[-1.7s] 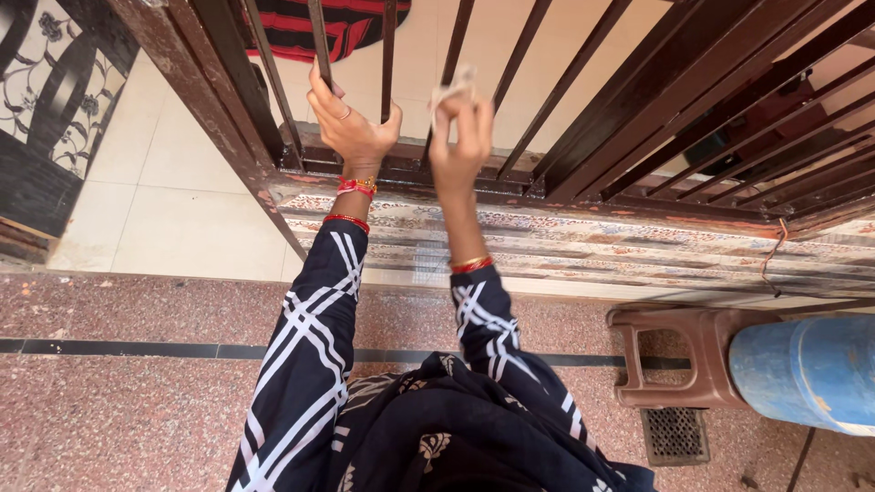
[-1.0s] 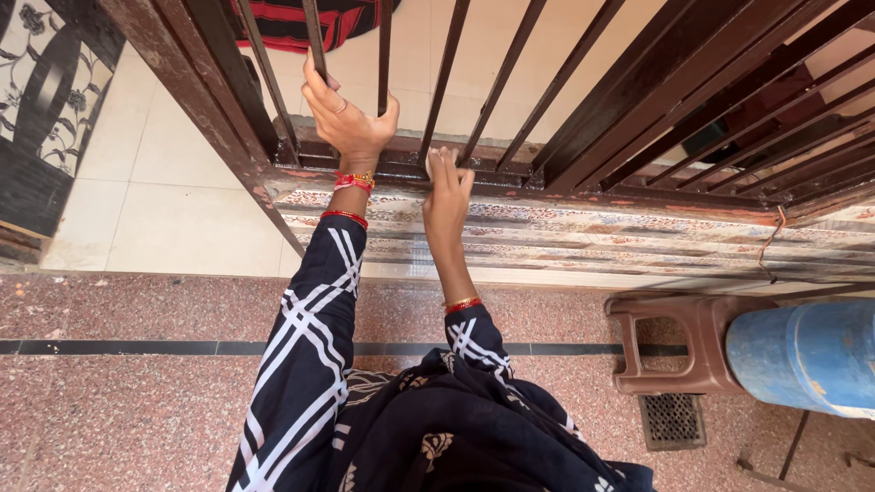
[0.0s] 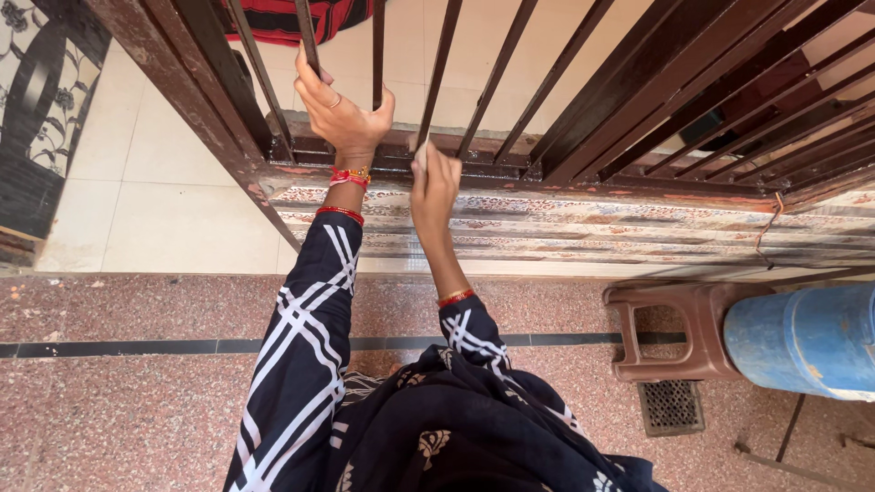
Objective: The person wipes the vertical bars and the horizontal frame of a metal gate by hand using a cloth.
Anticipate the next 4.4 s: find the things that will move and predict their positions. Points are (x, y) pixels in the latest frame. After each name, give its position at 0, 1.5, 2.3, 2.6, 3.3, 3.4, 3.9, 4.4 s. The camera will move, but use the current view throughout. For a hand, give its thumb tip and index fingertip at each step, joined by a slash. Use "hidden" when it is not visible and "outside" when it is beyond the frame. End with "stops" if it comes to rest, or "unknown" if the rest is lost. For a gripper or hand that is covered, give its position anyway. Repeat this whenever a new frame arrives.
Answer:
small beige cloth: (422, 153) (450, 172) (454, 172) (452, 171) (387, 170) (377, 170) (460, 172) (305, 162)
left hand: (380, 85)/(303, 51) (380, 83)/(301, 49) (376, 82)/(296, 48) (376, 82)/(296, 46) (371, 83)/(289, 45) stops
right hand: (419, 161)/(429, 137) (457, 187)/(445, 169) (460, 181)/(450, 167) (455, 176)/(447, 166) (357, 180)/(351, 166) (388, 179)/(381, 165) (510, 220)/(507, 209) (600, 410)/(598, 401)

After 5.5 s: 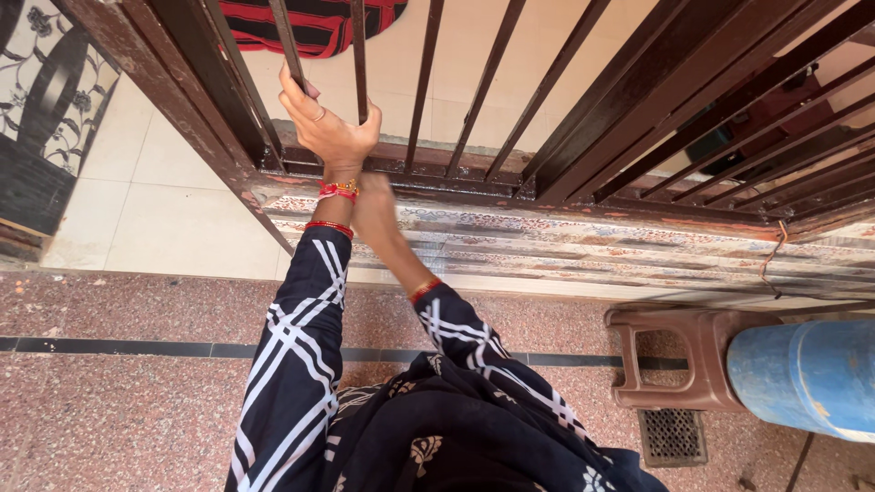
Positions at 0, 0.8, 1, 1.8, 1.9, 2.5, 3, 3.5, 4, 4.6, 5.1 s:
small beige cloth: hidden (450, 190) (477, 192) hidden hidden hidden hidden hidden hidden hidden (466, 213)
left hand: (367, 99)/(285, 63) (367, 102)/(287, 66) (366, 101)/(286, 64) (363, 102)/(283, 69) (363, 102)/(284, 70) (367, 152)/(305, 135) (402, 176)/(388, 145) (383, 172)/(382, 146) (381, 170)/(382, 143) (374, 169)/(381, 145) (372, 169)/(377, 151)
right hand: (544, 373)/(543, 362) (459, 194)/(448, 184) (481, 193)/(478, 183) (471, 187)/(473, 174) (471, 188)/(473, 174) (472, 186)/(474, 173) (475, 185)/(478, 172) (475, 184)/(477, 172) (450, 180)/(455, 168) (480, 206)/(474, 184) (471, 218)/(472, 203)

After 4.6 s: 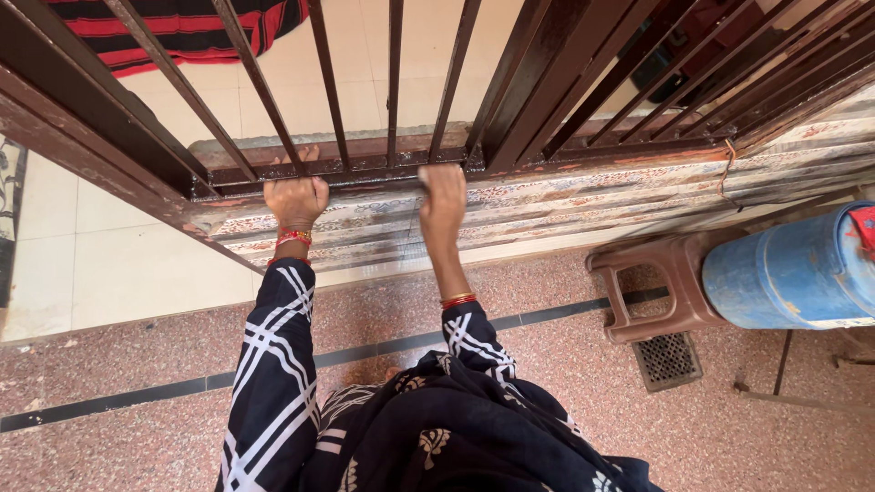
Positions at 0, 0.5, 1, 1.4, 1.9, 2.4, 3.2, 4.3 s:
small beige cloth: hidden (417, 200) (407, 152) (408, 177) (475, 172) (451, 146) (457, 133) (447, 149)
right hand: (432, 189)/(420, 168) (424, 204)/(421, 189) (416, 167)/(405, 139) (417, 194)/(409, 175) (473, 192)/(473, 177) (452, 165)/(442, 148) (449, 160)/(438, 133) (435, 160)/(434, 144)

